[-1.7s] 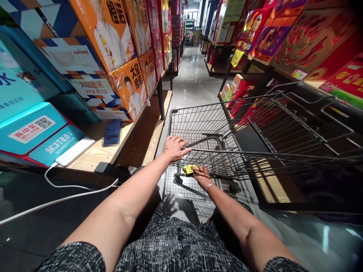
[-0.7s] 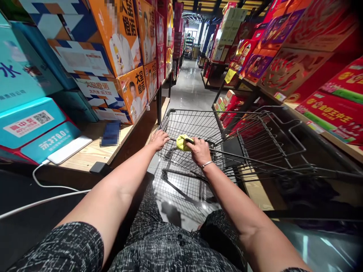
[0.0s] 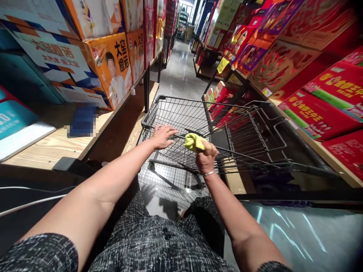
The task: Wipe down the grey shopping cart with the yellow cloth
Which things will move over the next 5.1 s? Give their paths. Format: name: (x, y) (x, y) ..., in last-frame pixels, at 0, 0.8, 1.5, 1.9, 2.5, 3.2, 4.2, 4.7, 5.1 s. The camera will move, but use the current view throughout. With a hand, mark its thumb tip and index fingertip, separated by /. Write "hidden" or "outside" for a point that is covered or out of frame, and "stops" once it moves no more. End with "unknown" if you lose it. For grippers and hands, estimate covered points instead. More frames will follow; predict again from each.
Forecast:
grey wire shopping cart: (209, 138) (207, 136) (204, 133) (202, 132) (194, 129) (189, 126) (186, 128) (175, 131) (172, 130)
yellow cloth: (194, 142) (215, 145) (199, 156) (208, 154) (214, 159) (229, 154) (241, 137) (193, 132) (187, 136)
left hand: (174, 141)/(179, 132) (172, 129)/(172, 130) (180, 137)/(184, 131) (191, 140)/(193, 129) (186, 135)/(187, 128) (191, 144)/(201, 136) (210, 140)/(201, 146) (183, 145)/(178, 144) (170, 141)/(171, 135)
right hand: (198, 151)/(194, 147) (216, 156)/(212, 149) (202, 165)/(200, 166) (207, 164)/(204, 163) (216, 170)/(213, 170) (224, 163)/(219, 160) (258, 148)/(242, 136) (205, 132)/(196, 130) unknown

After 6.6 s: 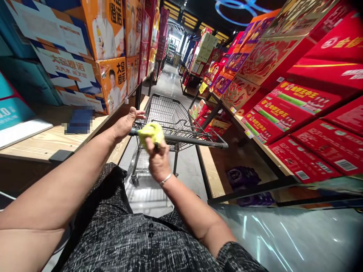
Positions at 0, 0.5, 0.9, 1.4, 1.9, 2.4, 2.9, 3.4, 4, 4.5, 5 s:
grey wire shopping cart: (167, 125) (163, 125) (167, 123) (170, 123) (169, 126) (168, 134) (183, 137) (196, 151) (195, 155) (189, 156) (184, 153)
yellow cloth: (151, 134) (196, 137) (206, 140) (207, 144) (197, 136) (198, 145) (188, 149) (169, 141) (190, 155) (200, 153) (187, 149)
left hand: (132, 105)/(146, 115) (133, 111)/(133, 116) (182, 135)/(181, 127) (194, 151)/(191, 143) (192, 159)/(187, 150) (184, 155)/(177, 151) (158, 134)/(161, 131) (163, 132)/(161, 130) (158, 130)/(153, 125) (151, 123)/(148, 117) (146, 113)/(145, 111)
right hand: (156, 153)/(148, 138) (200, 149)/(195, 137) (211, 150)/(207, 140) (214, 156)/(206, 144) (202, 143)/(198, 137) (203, 155)/(197, 146) (190, 160)/(187, 146) (170, 154)/(167, 139) (199, 166)/(190, 154) (199, 162)/(200, 152) (188, 149)/(190, 146)

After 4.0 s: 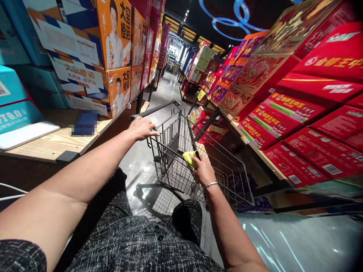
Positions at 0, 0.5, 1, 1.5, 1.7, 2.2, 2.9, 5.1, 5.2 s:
grey wire shopping cart: (194, 159) (189, 160) (184, 156) (180, 152) (178, 150) (175, 144) (173, 142) (172, 137) (172, 139)
yellow cloth: (190, 159) (199, 156) (187, 152) (175, 149) (171, 143) (155, 113) (164, 120) (157, 161) (157, 150)
left hand: (159, 134)/(155, 129) (153, 127)/(150, 121) (149, 117)/(147, 115) (146, 113)/(144, 105) (149, 120)/(139, 103) (146, 122)/(134, 104) (145, 123)/(136, 104) (160, 128)/(163, 124) (160, 127)/(162, 123)
right hand: (198, 169)/(189, 157) (198, 165)/(199, 156) (188, 152)/(189, 150) (177, 152)/(176, 147) (174, 146)/(171, 140) (162, 120)/(158, 109) (166, 120)/(165, 118) (156, 162)/(154, 158) (159, 152)/(156, 148)

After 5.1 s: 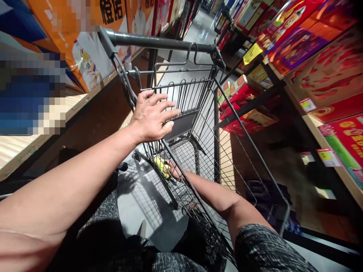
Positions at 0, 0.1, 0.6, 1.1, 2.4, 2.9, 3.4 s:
grey wire shopping cart: (193, 147) (194, 150) (193, 145) (192, 141) (192, 144) (192, 143) (190, 139)
yellow cloth: (162, 166) (164, 156) (169, 135) (182, 153) hidden (183, 149) hidden
left hand: (172, 123)/(180, 114) (172, 122)/(179, 112) (169, 97)/(176, 92) (171, 103)/(173, 96) (183, 123)/(184, 122) (181, 120)/(184, 111) (176, 114)/(184, 110)
right hand: (161, 169)/(159, 161) (165, 162)/(163, 150) (168, 151)/(169, 137) (192, 155)/(188, 153) unknown

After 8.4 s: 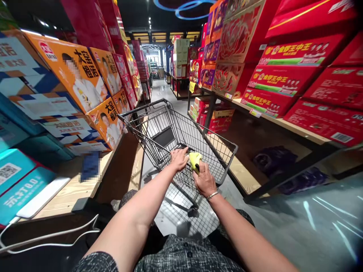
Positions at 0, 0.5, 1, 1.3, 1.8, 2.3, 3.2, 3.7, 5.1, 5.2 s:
grey wire shopping cart: (181, 147) (191, 150) (201, 146) (208, 145) (216, 148) (210, 150) (199, 158) (198, 156) (210, 156) (210, 156)
yellow cloth: (195, 160) (219, 157) (239, 154) (247, 149) (187, 141) (189, 143) (178, 153) (138, 163) (187, 175) (187, 170)
left hand: (189, 156)/(189, 148) (167, 141)/(165, 131) (155, 133)/(153, 127) (163, 139)/(161, 133) (178, 155)/(180, 145) (181, 159)/(180, 149) (160, 159)/(162, 159) (120, 143)/(153, 149) (149, 169)/(151, 150) (150, 168)/(154, 149)
right hand: (195, 171)/(197, 159) (221, 161)/(221, 155) (240, 156)/(241, 153) (248, 150)/(250, 148) (191, 146)/(192, 138) (190, 149)/(194, 142) (178, 160)/(183, 152) (148, 175)/(139, 167) (194, 179)/(187, 178) (192, 176)/(186, 173)

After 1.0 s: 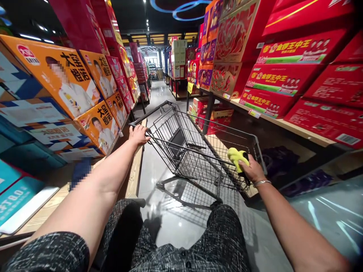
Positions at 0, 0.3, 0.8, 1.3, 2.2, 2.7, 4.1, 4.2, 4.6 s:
grey wire shopping cart: (199, 150) (205, 149) (213, 153) (205, 157) (192, 166) (191, 164) (206, 161) (205, 162) (207, 160)
yellow cloth: (238, 158) (247, 152) (183, 145) (185, 147) (173, 159) (127, 172) (183, 182) (181, 177) (168, 169)
left hand: (150, 137)/(148, 131) (157, 144)/(155, 137) (173, 161)/(175, 150) (174, 166)/(175, 155) (151, 167)/(154, 167) (106, 151)/(145, 155) (141, 176)/(144, 156) (143, 176)/(147, 155) (155, 175)/(161, 159)
right hand: (239, 160)/(240, 156) (247, 152)/(250, 151) (186, 150)/(188, 142) (185, 154)/(190, 146) (172, 166)/(178, 157) (139, 185)/(127, 178) (190, 186)/(182, 186) (187, 184)/(180, 181) (175, 176)/(168, 171)

